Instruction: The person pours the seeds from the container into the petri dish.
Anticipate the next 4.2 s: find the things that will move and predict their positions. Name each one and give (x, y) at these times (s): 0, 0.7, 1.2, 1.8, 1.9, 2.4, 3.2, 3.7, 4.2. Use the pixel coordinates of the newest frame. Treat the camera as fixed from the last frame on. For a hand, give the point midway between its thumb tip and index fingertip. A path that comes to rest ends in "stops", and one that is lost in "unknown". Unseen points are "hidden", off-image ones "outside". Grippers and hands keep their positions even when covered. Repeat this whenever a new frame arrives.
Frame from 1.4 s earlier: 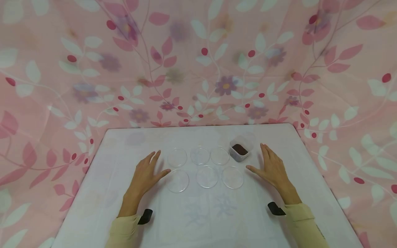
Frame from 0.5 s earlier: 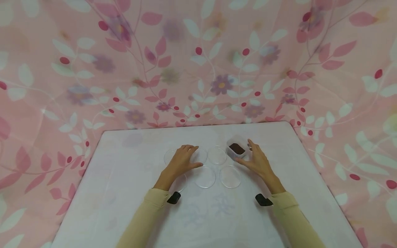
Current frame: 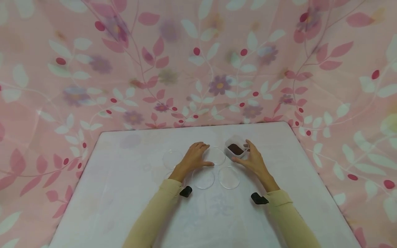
clear plastic seed container: (236, 147) (236, 148) (236, 148) (239, 147) (240, 146) (238, 144) (233, 142) (230, 143) (227, 144)
right hand: (239, 150) (238, 150) (238, 150) (241, 149) (242, 149) (241, 145) (235, 144) (231, 145) (229, 146)

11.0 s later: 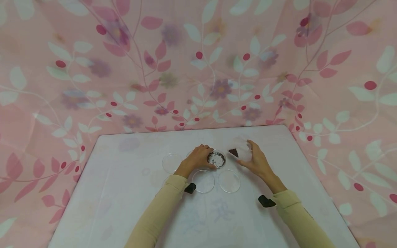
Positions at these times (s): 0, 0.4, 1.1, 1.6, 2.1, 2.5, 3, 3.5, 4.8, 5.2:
clear petri dish lid: (230, 181) (230, 181) (230, 181) (230, 181) (230, 181) (230, 181) (229, 180) (229, 180) (231, 161) (230, 156)
right hand: (242, 151) (244, 152) (247, 153) (247, 153) (251, 157) (239, 172) (229, 183) (229, 182) (230, 161) (230, 156)

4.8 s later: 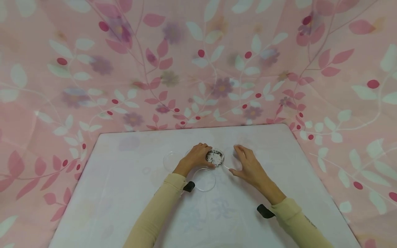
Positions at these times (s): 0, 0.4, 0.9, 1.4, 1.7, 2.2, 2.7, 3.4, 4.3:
clear petri dish lid: (232, 159) (230, 155) (228, 154) (226, 153) (225, 154) (221, 153) (217, 153) (214, 155) (211, 156)
right hand: (231, 159) (231, 154) (228, 153) (226, 153) (225, 154) (220, 152) (215, 153) (211, 153) (209, 156)

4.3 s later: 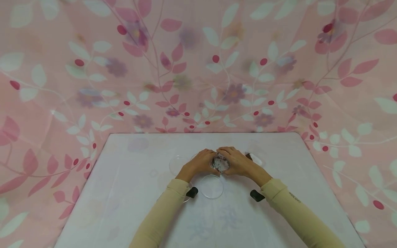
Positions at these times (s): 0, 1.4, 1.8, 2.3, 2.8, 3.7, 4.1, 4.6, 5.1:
clear petri dish: (220, 163) (221, 163) (224, 164) (226, 165) stops
clear petri dish lid: (221, 162) (221, 162) (224, 162) (226, 163) (228, 164) stops
left hand: (218, 165) (209, 164) (209, 164) (209, 164) (209, 164) (204, 164) (199, 163) (197, 164) (202, 164)
right hand: (219, 162) (215, 165) (219, 166) (221, 166) (222, 167) (228, 158) (251, 150) (261, 159) (260, 159)

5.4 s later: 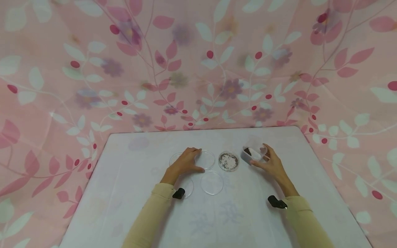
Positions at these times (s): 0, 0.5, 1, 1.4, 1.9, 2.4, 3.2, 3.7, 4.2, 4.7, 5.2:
clear plastic seed container: (252, 153) (252, 153) (253, 152) (253, 150) (245, 143) (231, 141) (218, 146) (213, 148) (212, 150) stops
right hand: (257, 154) (257, 153) (256, 154) (255, 151) (246, 143) (232, 142) (220, 148) (216, 150) (215, 151) stops

